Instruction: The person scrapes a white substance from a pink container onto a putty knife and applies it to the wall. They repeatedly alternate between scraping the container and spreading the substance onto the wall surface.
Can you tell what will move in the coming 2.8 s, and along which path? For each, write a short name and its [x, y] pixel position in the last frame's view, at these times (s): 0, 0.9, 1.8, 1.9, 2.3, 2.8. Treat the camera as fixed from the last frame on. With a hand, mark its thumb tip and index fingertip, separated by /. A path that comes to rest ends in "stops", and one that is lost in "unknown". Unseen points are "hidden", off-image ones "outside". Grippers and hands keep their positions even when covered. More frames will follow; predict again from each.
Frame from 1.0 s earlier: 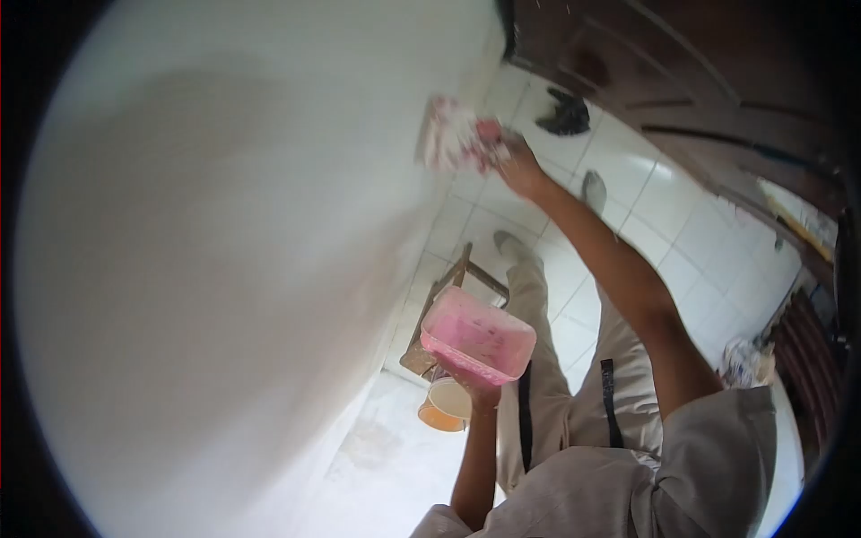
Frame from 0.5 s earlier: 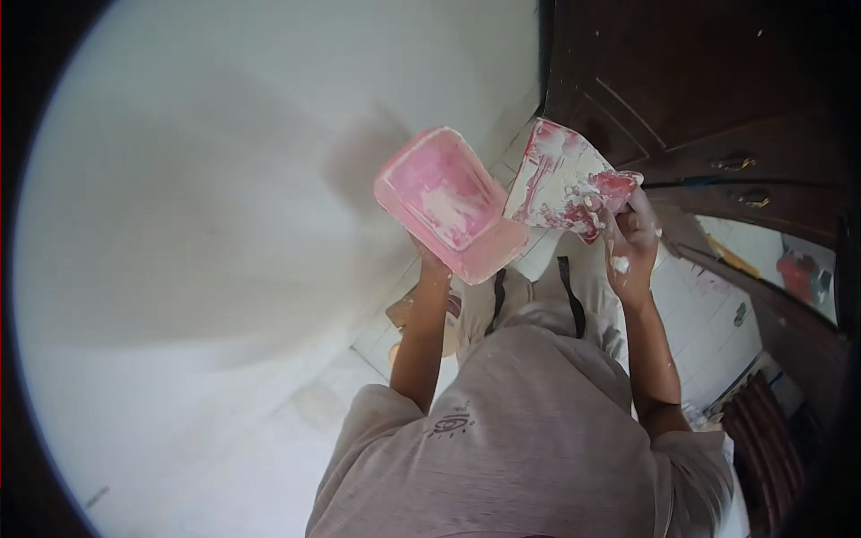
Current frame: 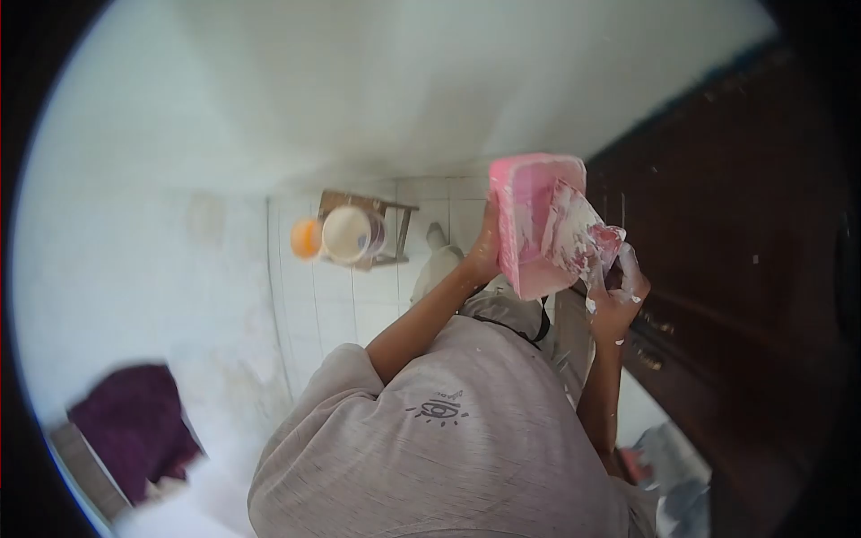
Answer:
pink plastic container: [534, 223] [544, 263] [493, 189] [503, 182] [493, 160] [469, 163]
red putty knife with white residue: [581, 234] [574, 255] [515, 189] [524, 184] [508, 176] [476, 184]
left hand: [485, 189]/[532, 192] [515, 255]/[529, 243] [497, 194]/[466, 180] [500, 184]/[471, 170] [486, 154]/[474, 142] [462, 156]/[460, 154]
right hand: [589, 253]/[597, 242] [586, 258]/[580, 247] [526, 196]/[529, 188] [525, 189]/[529, 182] [506, 179]/[516, 176] [471, 192]/[478, 201]

